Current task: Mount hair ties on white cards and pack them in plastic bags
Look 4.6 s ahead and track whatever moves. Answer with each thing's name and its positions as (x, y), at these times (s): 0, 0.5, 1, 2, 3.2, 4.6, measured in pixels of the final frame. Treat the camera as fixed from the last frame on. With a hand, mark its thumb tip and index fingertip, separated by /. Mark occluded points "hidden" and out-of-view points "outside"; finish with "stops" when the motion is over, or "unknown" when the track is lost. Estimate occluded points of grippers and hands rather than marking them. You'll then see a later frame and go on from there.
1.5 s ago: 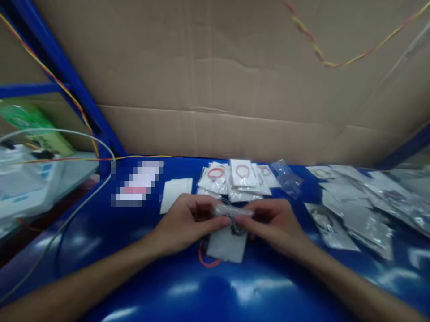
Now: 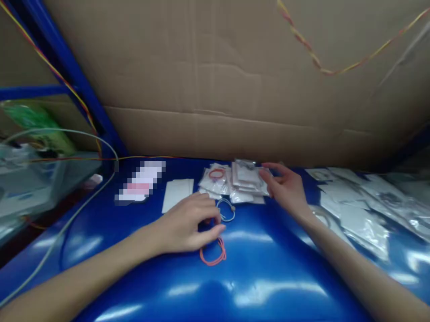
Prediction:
white card: (177, 192) (177, 192) (177, 192) (190, 189) (216, 205) (245, 192)
clear plastic bag: (287, 179) (287, 179) (287, 179) (292, 176) (233, 245) (224, 223)
left hand: (224, 229)/(217, 231) (223, 238)/(230, 207) (203, 204)/(193, 178) (181, 194)/(192, 182) (217, 187)/(218, 184) (229, 208)/(222, 196)
right hand: (260, 172)/(261, 169) (241, 220)/(236, 185) (241, 224)/(238, 184) (314, 163)/(307, 170) (252, 212)/(254, 221) (260, 186)/(262, 184)

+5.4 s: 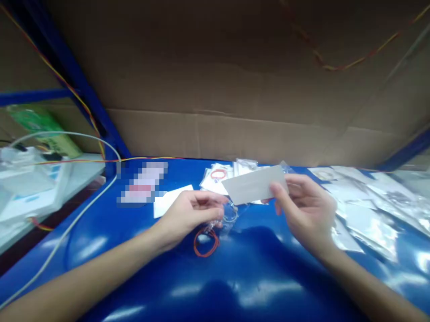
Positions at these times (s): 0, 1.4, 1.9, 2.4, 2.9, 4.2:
white card: (255, 185) (224, 230) (219, 234) (248, 248) (232, 224) (210, 251)
clear plastic bag: (220, 224) (224, 227) (220, 230) (248, 248) (232, 221) (211, 247)
left hand: (229, 213)/(228, 203) (233, 205)/(236, 207) (227, 197)/(230, 195) (235, 211)/(237, 200) (227, 207)/(224, 198) (226, 217)/(221, 204)
right hand: (271, 186)/(275, 182) (247, 213)/(237, 203) (238, 225)/(229, 208) (248, 209)/(249, 211) (240, 218)/(237, 213) (244, 213)/(243, 210)

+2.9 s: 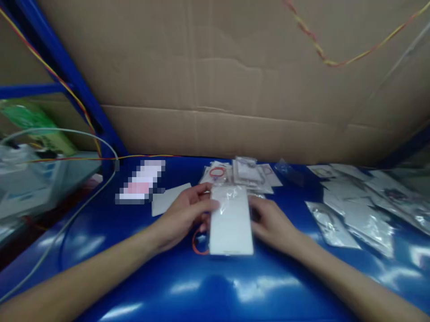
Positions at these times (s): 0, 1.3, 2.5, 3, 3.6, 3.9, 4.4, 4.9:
white card: (231, 222) (209, 249) (218, 254) (223, 248) (229, 252) (226, 256) (229, 260) (224, 266)
clear plastic bag: (231, 219) (210, 246) (219, 250) (223, 244) (229, 249) (226, 253) (229, 256) (224, 261)
pale blue hair tie: hidden (237, 212) (231, 207) (232, 206) (233, 211) (233, 213) (234, 213) (233, 221)
left hand: (226, 205)/(223, 196) (225, 215)/(220, 202) (234, 212)/(226, 206) (233, 210)/(224, 204) (235, 204)/(224, 206) stops
right hand: (239, 216)/(236, 211) (243, 211)/(242, 208) (246, 228)/(235, 218) (240, 216)/(237, 214) (238, 219)/(238, 196) (237, 220)/(238, 200) (238, 220)/(237, 193) (236, 225)/(233, 195)

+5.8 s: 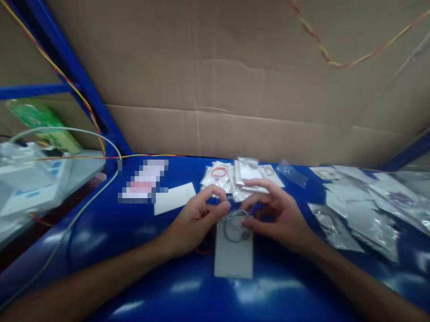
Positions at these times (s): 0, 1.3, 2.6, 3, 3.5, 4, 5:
white card: (234, 247) (230, 255) (229, 227) (232, 224) (236, 230) (238, 233) (235, 191)
clear plastic bag: (234, 243) (230, 251) (229, 224) (232, 222) (236, 228) (238, 231) (235, 191)
pale blue hair tie: (236, 227) (232, 239) (231, 218) (234, 215) (236, 220) (237, 222) (235, 183)
left hand: (232, 204)/(224, 205) (234, 202)/(225, 206) (229, 200)/(227, 185) (228, 199)/(230, 199) (231, 202)/(233, 202) (235, 205)/(236, 203) (206, 171)/(210, 169)
right hand: (242, 223)/(244, 185) (241, 230)/(240, 182) (246, 209)/(243, 193) (246, 204)/(244, 202) (244, 207)/(240, 208) (242, 206)/(242, 217) (249, 202)/(246, 200)

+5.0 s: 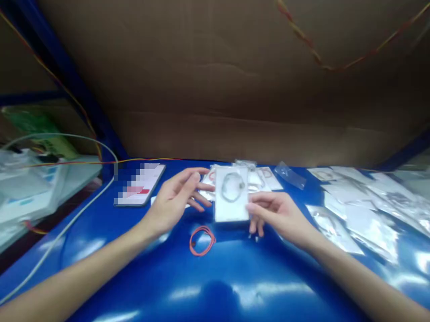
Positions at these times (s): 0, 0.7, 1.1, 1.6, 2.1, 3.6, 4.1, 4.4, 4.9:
white card: (232, 195) (256, 172) (253, 174) (279, 189) stops
clear plastic bag: (232, 195) (256, 172) (253, 174) (279, 189) stops
pale blue hair tie: (232, 187) (255, 165) (254, 168) (279, 189) stops
white card: (155, 202) (180, 199) (173, 208) (169, 210) (171, 205) (195, 203) (210, 234) (215, 227) (213, 234)
clear plastic bag: (290, 175) (290, 175) (290, 175) (290, 175) (286, 171) (278, 161) (248, 229) (245, 246) (243, 232)
left hand: (202, 176)/(207, 173) (183, 204)/(188, 190) (182, 210)/(187, 188) (182, 207)/(188, 189) (187, 199)/(186, 183) (207, 196)/(210, 184) (220, 220)/(223, 224) (226, 212)/(229, 219) (227, 219)/(229, 222)
right hand: (246, 206)/(244, 204) (267, 176)/(266, 173) (266, 178)/(265, 174) (279, 171)/(271, 173) (290, 179)/(290, 182) (284, 168)/(289, 170) (245, 208)/(245, 201) (240, 222)/(231, 204) (248, 225)/(232, 212)

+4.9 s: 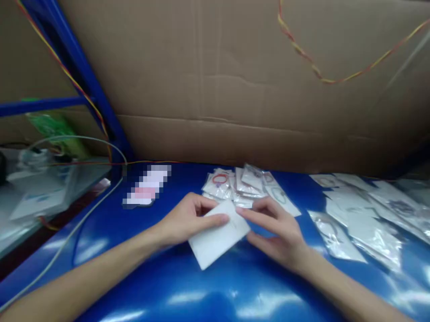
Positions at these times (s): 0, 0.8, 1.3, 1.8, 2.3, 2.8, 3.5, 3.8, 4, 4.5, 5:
white card: (218, 233) (246, 226) (251, 198) (247, 204) (249, 212) (253, 219) (252, 223) (248, 226) (243, 228) (245, 231) (224, 259)
clear plastic bag: (247, 228) (215, 225) (215, 225) (218, 226) (210, 254) (219, 266) (221, 270) (218, 267) (223, 265) (231, 269) (225, 253)
left hand: (231, 220)/(232, 223) (227, 208)/(213, 180) (227, 224)/(228, 199) (229, 222)/(234, 212) (232, 224)/(235, 210) (234, 226)/(235, 214) (236, 223)/(238, 221) (235, 219)/(238, 218) (234, 216)/(238, 217) (234, 215)/(237, 224) (229, 204)/(229, 207)
right hand: (250, 227)/(236, 213) (256, 210)/(253, 210) (266, 191)/(261, 185) (264, 196)/(259, 192) (263, 199)/(255, 188) (260, 201)/(252, 189) (260, 203)/(251, 193) (256, 209)/(247, 196) (251, 213)/(251, 192) (250, 214)/(251, 205) (236, 258)/(226, 227)

